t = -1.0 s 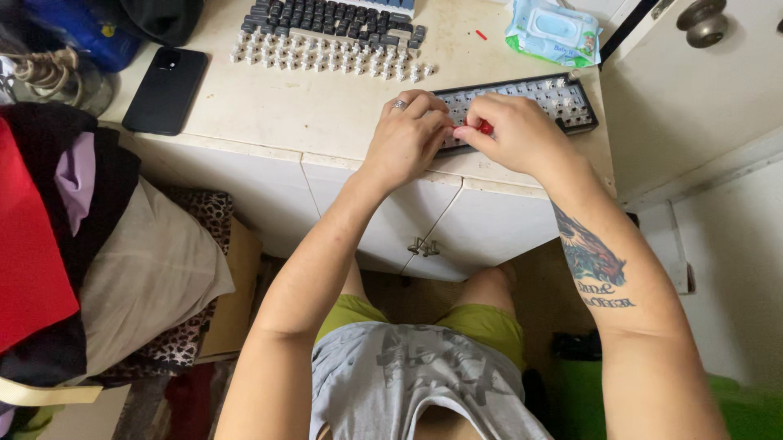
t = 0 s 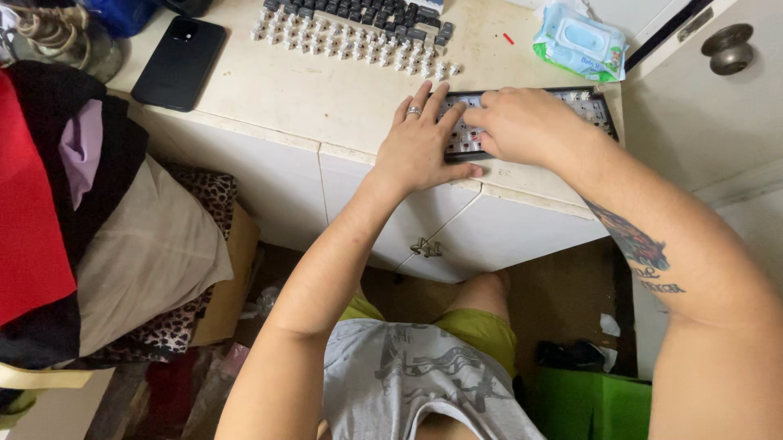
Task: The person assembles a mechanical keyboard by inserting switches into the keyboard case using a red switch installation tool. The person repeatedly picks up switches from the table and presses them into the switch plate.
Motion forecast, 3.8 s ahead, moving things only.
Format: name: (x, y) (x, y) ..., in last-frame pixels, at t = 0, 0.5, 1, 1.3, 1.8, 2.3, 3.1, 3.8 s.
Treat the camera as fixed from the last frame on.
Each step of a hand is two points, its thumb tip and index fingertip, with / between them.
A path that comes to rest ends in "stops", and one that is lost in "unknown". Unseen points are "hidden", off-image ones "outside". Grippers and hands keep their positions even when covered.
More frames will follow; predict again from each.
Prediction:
left hand: (479, 178)/(461, 102) (480, 178)/(461, 102) (481, 178)/(461, 102) (476, 170)/(458, 103) (478, 164)/(469, 118) stops

